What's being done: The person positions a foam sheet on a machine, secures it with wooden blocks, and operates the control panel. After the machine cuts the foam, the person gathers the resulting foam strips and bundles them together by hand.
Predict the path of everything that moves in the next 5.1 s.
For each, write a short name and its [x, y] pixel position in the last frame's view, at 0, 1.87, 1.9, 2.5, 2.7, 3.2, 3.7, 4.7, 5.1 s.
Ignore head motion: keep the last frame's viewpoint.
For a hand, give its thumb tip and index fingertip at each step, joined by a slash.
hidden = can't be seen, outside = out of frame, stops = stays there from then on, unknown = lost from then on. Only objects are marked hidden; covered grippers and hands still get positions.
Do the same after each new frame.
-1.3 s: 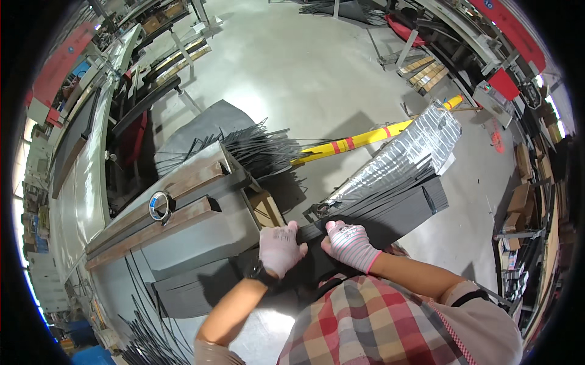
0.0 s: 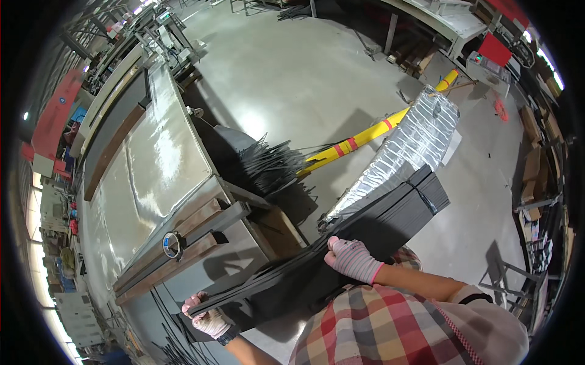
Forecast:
taped bundle of dark foam strips: [306, 274] [280, 286] stops
bunch of thin foam offcuts: [288, 262] [299, 247] [295, 258] hidden hidden hidden hidden hidden hidden
bunch of thin foam offcuts: hidden hidden hidden [244, 283] [236, 282] [241, 281] [235, 284] [232, 296] [232, 282]
left hand: [200, 310]/[191, 310] [322, 241]/[288, 214] [323, 255]/[279, 223] [208, 313]/[194, 313] [208, 313]/[194, 313] [208, 313]/[194, 313] [197, 315]/[187, 314] [188, 315]/[183, 312] [231, 307]/[220, 309]
right hand: [329, 254]/[335, 248] [232, 304]/[219, 292] [231, 301]/[221, 289] [226, 303]/[220, 291] [221, 305]/[216, 292] [224, 304]/[217, 287] [217, 309]/[209, 293] [208, 313]/[201, 307] [215, 301]/[205, 279]

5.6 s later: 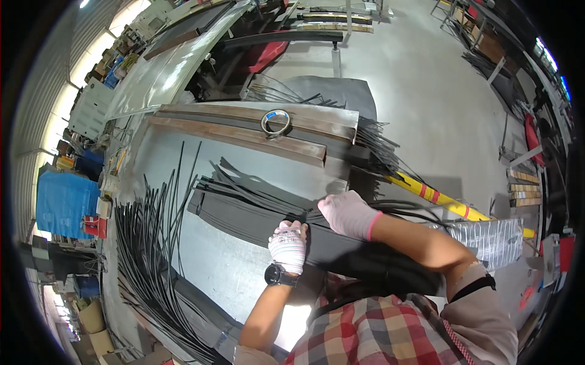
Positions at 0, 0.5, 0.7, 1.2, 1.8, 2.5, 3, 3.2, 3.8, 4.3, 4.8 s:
taped bundle of dark foam strips: [315, 245] [315, 245] [315, 245] [315, 245] [315, 245] [367, 234] [374, 208] [365, 204] [365, 197] [368, 205] [368, 205]
bunch of thin foam offcuts: [324, 214] [338, 226] [338, 227] [512, 201] [438, 131] hidden hidden hidden hidden hidden hidden
foam sheet slit into long strips: hidden hidden hidden hidden hidden hidden hidden hidden hidden [179, 330] [181, 345]
left hand: [307, 229]/[297, 228] [297, 222]/[294, 208] [296, 226]/[290, 203] [294, 218]/[288, 209] [318, 254]/[288, 245] [351, 240]/[342, 240] [337, 214]/[312, 224] [273, 189]/[261, 204] [288, 291]/[270, 291] outside outside
right hand: [333, 218]/[330, 207] [325, 240]/[319, 219] [330, 248]/[322, 229] [531, 212]/[528, 206] [418, 128]/[417, 107] [377, 210]/[364, 203] [386, 186]/[377, 182] [377, 187]/[371, 179] [383, 193]/[375, 173] [335, 315]/[324, 310] outside

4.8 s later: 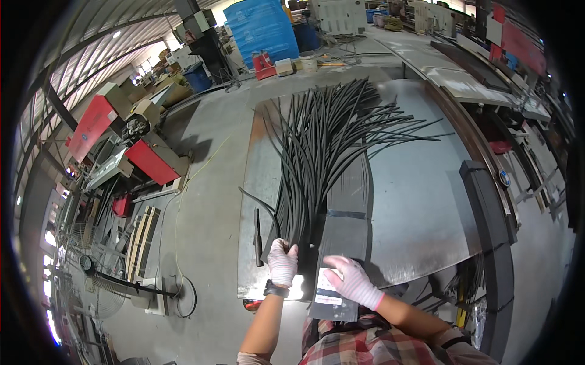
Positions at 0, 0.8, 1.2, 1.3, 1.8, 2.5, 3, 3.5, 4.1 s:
foam sheet slit into long strips: [306, 173] [329, 210] [328, 212] [331, 212] [269, 211] [397, 250] [511, 232] [499, 260] [492, 260]
left hand: [296, 247]/[288, 244] [319, 275]/[319, 273] [328, 278]/[328, 278] [331, 279]/[332, 278] [304, 299]/[301, 293] [407, 244]/[414, 241] [508, 182]/[510, 185] [489, 185]/[489, 188] [478, 167]/[478, 168]
right hand: [325, 275]/[326, 262] [337, 286]/[337, 274] [336, 291]/[336, 282] [336, 290]/[335, 282] [298, 255]/[301, 254] [468, 341]/[470, 319] [504, 358]/[504, 355] unknown

